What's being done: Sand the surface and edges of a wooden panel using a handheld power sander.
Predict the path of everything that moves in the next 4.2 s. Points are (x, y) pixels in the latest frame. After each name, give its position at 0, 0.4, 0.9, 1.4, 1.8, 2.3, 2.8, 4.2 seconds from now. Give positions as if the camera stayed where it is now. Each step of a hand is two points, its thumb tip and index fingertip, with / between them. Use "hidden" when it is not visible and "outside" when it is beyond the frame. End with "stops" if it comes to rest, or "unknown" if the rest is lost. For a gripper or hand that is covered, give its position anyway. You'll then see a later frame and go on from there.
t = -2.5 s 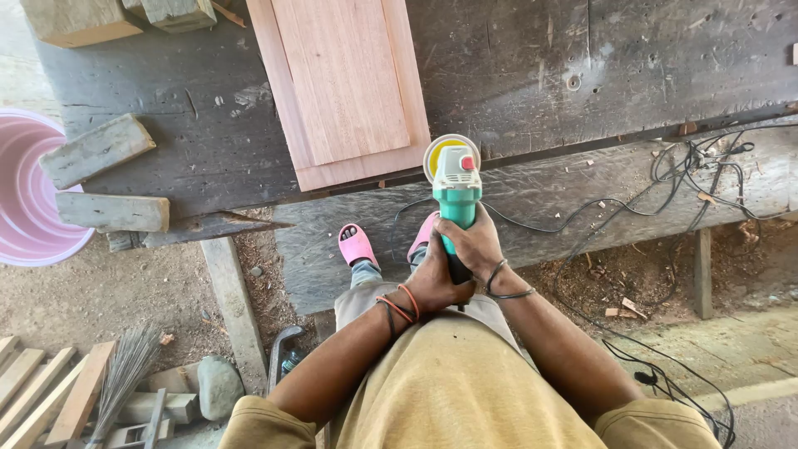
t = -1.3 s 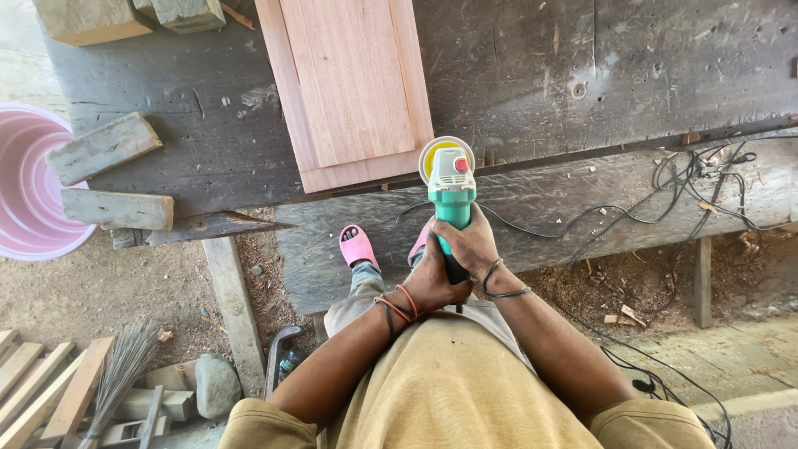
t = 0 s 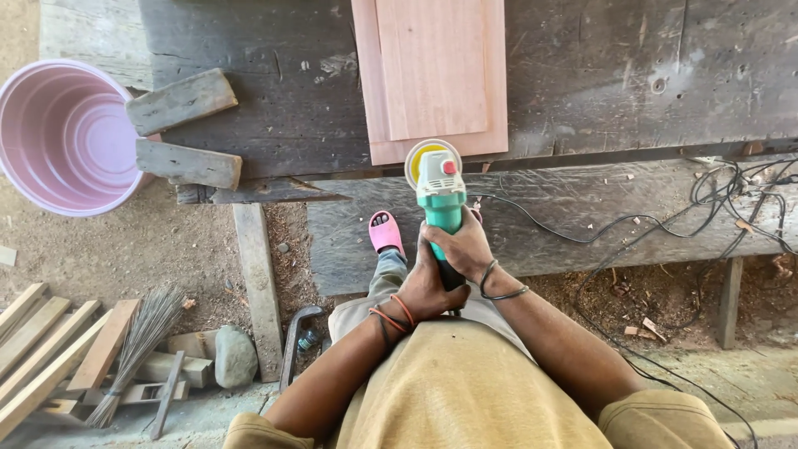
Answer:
green and black power sander: (443, 212) (408, 211) (411, 212) (407, 211) (420, 211) (445, 212) (482, 211) (683, 181)
left hand: (463, 288)/(423, 225) (435, 287)/(403, 232) (434, 289)/(402, 231) (429, 287)/(398, 227) (440, 287)/(407, 225) (460, 288)/(428, 223) (491, 289)/(465, 233) (609, 264)/(635, 213)
right hand: (427, 230)/(433, 214) (392, 231)/(405, 211) (395, 232)/(404, 213) (390, 231)/(402, 210) (403, 230)/(415, 213) (428, 227)/(439, 210) (466, 225)/(472, 211) (681, 173)/(656, 167)

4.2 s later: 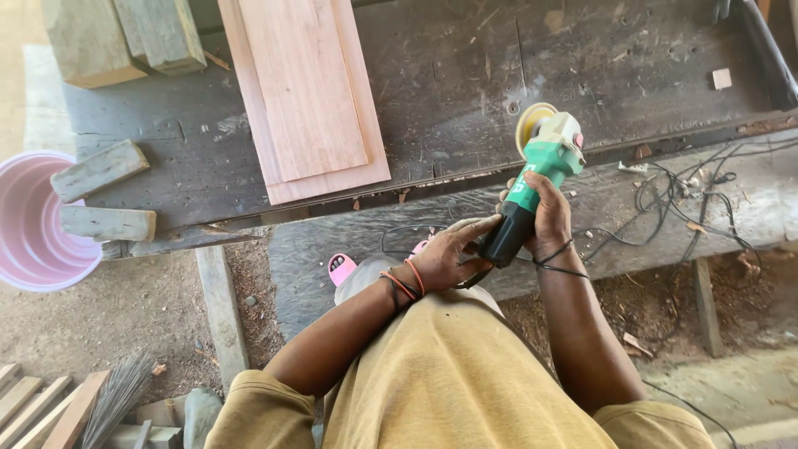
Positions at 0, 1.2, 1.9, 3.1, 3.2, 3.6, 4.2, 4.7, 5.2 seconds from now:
green and black power sander: (534, 182) (595, 200) (574, 196) (627, 229) (627, 226) (617, 222) (616, 223) (613, 240) (513, 259)
pinkish raised wooden panel: (303, 81) (305, 79) (315, 111) (305, 141) (303, 139) (301, 142) (303, 133) (310, 128) (296, 149)
left hand: (488, 266)/(498, 216) (344, 183)/(364, 209) (350, 249)/(359, 253) (288, 265)/(305, 257) (289, 268)/(307, 265) (276, 279)/(306, 274) (259, 267)/(274, 271) (269, 246)/(266, 256) (295, 245)/(303, 259)
right hand: (531, 176)/(521, 175) (587, 196)/(581, 191) (568, 193)/(564, 188) (628, 226)/(621, 213) (627, 224)/(619, 212) (616, 222)/(606, 209) (618, 223)/(608, 210) (619, 233)/(608, 228) (509, 256)/(510, 241)

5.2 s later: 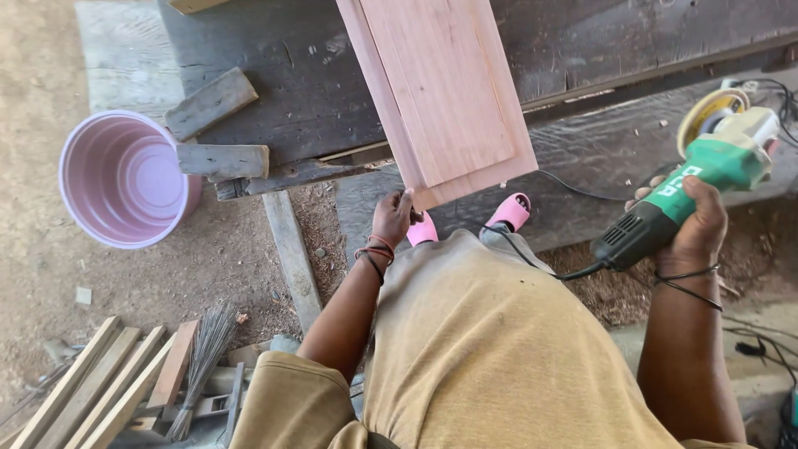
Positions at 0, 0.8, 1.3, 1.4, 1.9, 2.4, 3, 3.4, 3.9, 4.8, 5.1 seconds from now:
green and black power sander: (690, 187) (682, 230) (687, 227) (688, 226) (674, 226) (671, 234) (679, 241) (677, 214) (669, 246) (621, 258) (571, 218)
pinkish raised wooden panel: (436, 77) (427, 79) (428, 70) (429, 69) (425, 64) (448, 28) outside outside stops
left hand: (408, 190)/(415, 204) (416, 188)/(418, 199) (418, 183)/(407, 188) (422, 187)/(408, 187) (436, 187)/(437, 185) (497, 161)/(499, 166) (510, 137)/(509, 151) (553, 234)/(562, 215) (567, 245)/(560, 240) (536, 241)/(517, 220) (511, 263)/(535, 203)
right hand: (691, 182)/(679, 169) (682, 227)/(677, 211) (686, 223)/(682, 204) (688, 223)/(686, 203) (676, 221)/(669, 206) (665, 231)/(659, 218) (672, 240)/(667, 229) (683, 205)/(664, 198) (670, 236)/(660, 232) (627, 237)/(632, 243) (554, 205)/(563, 209)

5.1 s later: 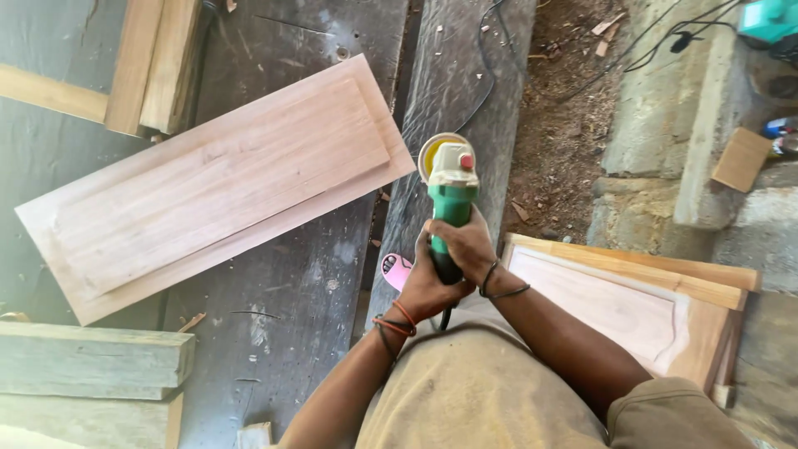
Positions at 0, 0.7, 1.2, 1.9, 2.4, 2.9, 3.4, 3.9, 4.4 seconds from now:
green and black power sander: (451, 203) (415, 232) (415, 237) (404, 240) (402, 242) (398, 244) (386, 248) stops
left hand: (473, 287)/(426, 228) (445, 303)/(402, 258) (444, 308)/(401, 262) (440, 309)/(403, 268) (441, 310)/(402, 270) (436, 311)/(397, 271) (428, 312)/(390, 274) stops
right hand: (430, 224)/(441, 205) (400, 255)/(411, 234) (400, 260)/(412, 240) (389, 265)/(400, 242) (389, 269)/(400, 246) (383, 270)/(395, 246) (373, 275)/(386, 250) stops

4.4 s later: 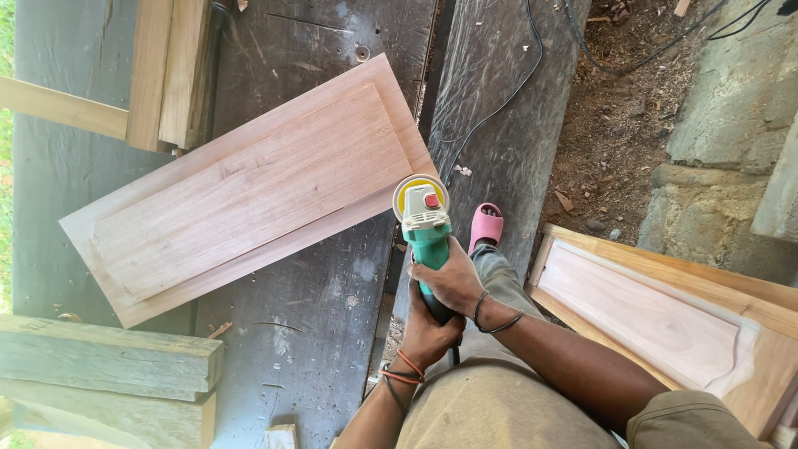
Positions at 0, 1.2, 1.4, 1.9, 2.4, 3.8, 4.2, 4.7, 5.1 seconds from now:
green and black power sander: (428, 242) (441, 246) (432, 250) (403, 260) (382, 269) (429, 247) (425, 250) (441, 247) (424, 254)
left hand: (463, 313)/(429, 269) (468, 319)/(435, 272) (463, 322)/(429, 278) (435, 333)/(400, 286) (424, 337)/(392, 299) (458, 319)/(426, 275) (457, 323)/(426, 279) (466, 323)/(436, 275) (454, 326)/(425, 281)
right hand: (413, 268)/(429, 244) (424, 270)/(436, 249) (415, 275)/(430, 251) (387, 287)/(407, 262) (368, 299)/(385, 268) (411, 272)/(427, 248) (410, 276)/(426, 250) (423, 271)/(438, 249) (407, 278)/(421, 254)

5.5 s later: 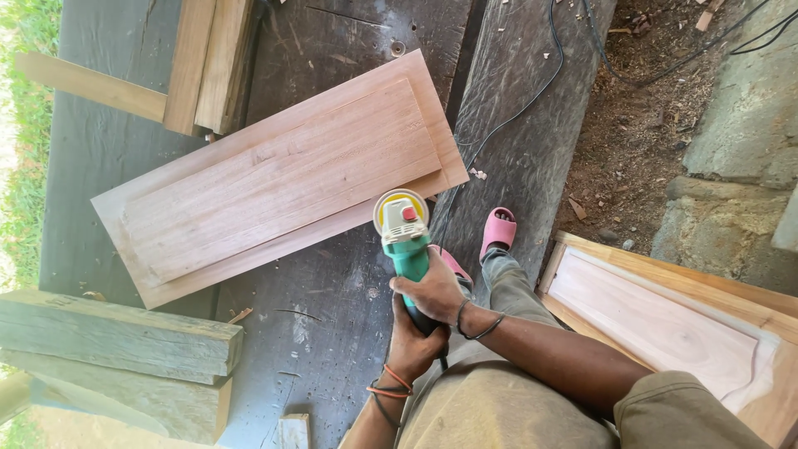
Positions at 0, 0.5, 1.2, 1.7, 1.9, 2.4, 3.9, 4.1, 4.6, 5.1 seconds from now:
green and black power sander: (409, 254) (448, 247) (446, 255) (411, 267) (396, 274) (359, 294) outside outside outside outside
pinkish raised wooden panel: (284, 177) (284, 177) (284, 177) (284, 177) (284, 177) (284, 177) (332, 217) (338, 212) (357, 253) (398, 260)
left hand: (446, 326)/(412, 283) (472, 322)/(436, 272) (471, 331)/(441, 283) (444, 340)/(409, 292) (434, 343)/(400, 301) (425, 383)/(354, 328) (469, 200)/(471, 198) (472, 208)/(476, 203) (492, 272)/(489, 266) (513, 313)/(498, 307)
right hand: (395, 282)/(412, 257) (429, 270)/(444, 249) (427, 280)/(438, 256) (395, 294)/(411, 269) (380, 303)/(397, 273) (350, 328)/(357, 289) outside outside outside outside

